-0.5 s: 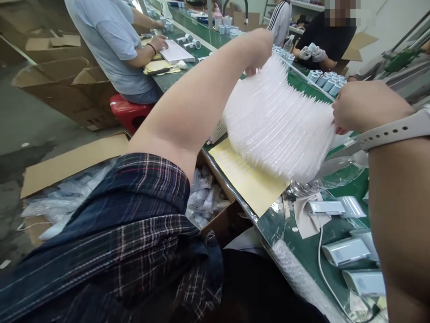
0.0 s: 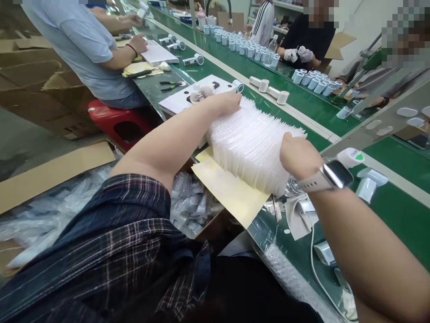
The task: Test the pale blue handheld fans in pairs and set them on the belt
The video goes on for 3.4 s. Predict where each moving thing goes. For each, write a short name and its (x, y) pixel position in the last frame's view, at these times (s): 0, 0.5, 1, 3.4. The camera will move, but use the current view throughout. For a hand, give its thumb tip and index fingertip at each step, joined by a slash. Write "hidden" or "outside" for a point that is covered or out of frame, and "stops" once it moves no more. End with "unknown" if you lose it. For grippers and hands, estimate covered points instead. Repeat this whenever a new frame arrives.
left hand: (237, 109)/(238, 104) (291, 157)/(297, 146) (270, 139)/(272, 133) (284, 157)/(279, 163)

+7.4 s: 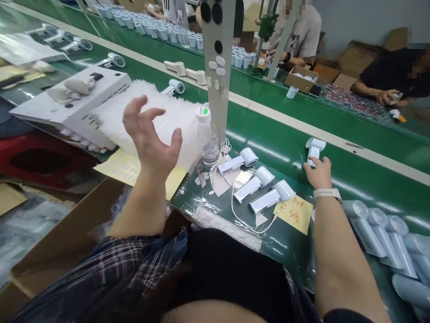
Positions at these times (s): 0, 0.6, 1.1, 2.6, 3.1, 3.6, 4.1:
pale blue handheld fan: (413, 294) (413, 294) (413, 294) hidden outside (372, 268) (273, 200)
bubble wrap bag: hidden (178, 142) (255, 161) hidden hidden hidden hidden
bubble wrap bag: hidden hidden hidden hidden (203, 175) (251, 170) (241, 169)
left hand: (183, 136)/(170, 118) (169, 141)/(162, 138) (275, 183)/(272, 178) unknown

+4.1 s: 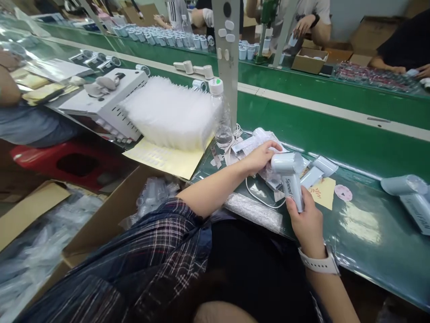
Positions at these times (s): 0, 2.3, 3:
pale blue handheld fan: hidden (367, 220) (303, 188)
bubble wrap bag: hidden (259, 149) (271, 136)
left hand: (276, 155)/(283, 152) (288, 176)/(289, 178) (307, 161)/(300, 173)
right hand: (289, 197)/(296, 189) (344, 238)/(348, 237) (301, 210)/(310, 201)

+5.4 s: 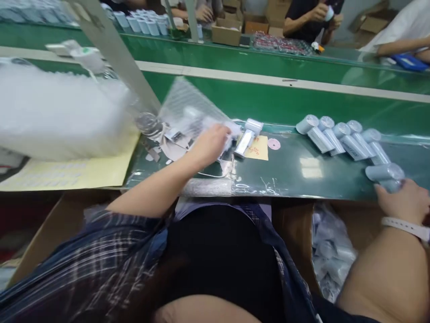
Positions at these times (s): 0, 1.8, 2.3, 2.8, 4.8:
pale blue handheld fan: (314, 133) (314, 133) (308, 134) (260, 148) hidden
pale blue handheld fan: (331, 134) (331, 134) (331, 134) (331, 134) (314, 136)
bubble wrap bag: hidden hidden (52, 103) (198, 123) hidden
left hand: (251, 143)/(250, 142) (112, 123)/(135, 126) (88, 78)/(65, 95) (226, 145)/(233, 148) (148, 100)/(142, 102)

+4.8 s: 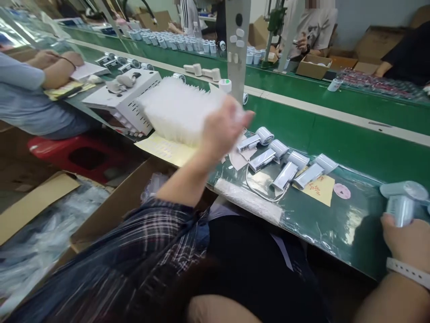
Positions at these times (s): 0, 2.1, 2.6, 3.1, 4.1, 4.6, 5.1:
pale blue handheld fan: hidden outside (407, 228) (295, 180) hidden hidden hidden
pale blue handheld fan: hidden outside outside outside outside outside (399, 226)
bubble wrap bag: hidden (204, 122) (273, 149) (262, 147) hidden hidden hidden
bubble wrap bag: hidden hidden hidden hidden hidden (203, 120) (266, 148)
left hand: (249, 119)/(240, 118) (212, 125)/(208, 125) (294, 177)/(298, 177) (282, 156)/(292, 149) (254, 133)/(262, 119) (194, 119)/(188, 125) (298, 174)/(301, 174)
right hand: (384, 207)/(410, 223) outside (380, 238)/(391, 240) (290, 197)/(299, 189) unknown

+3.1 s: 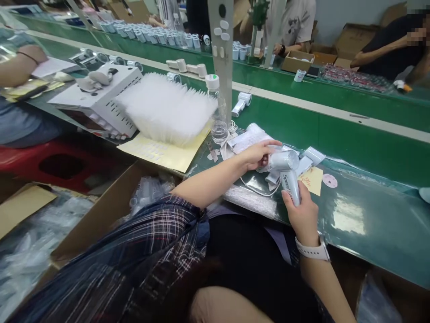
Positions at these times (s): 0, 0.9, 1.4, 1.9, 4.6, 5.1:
pale blue handheld fan: (425, 195) (425, 195) (401, 201) (380, 206) hidden hidden
bubble wrap bag: hidden hidden (191, 117) (257, 143) hidden hidden
left hand: (274, 150)/(283, 142) (245, 128)/(253, 113) (181, 116)/(176, 123) (290, 166)/(293, 166) (200, 133)/(198, 128) (167, 77)/(170, 85)

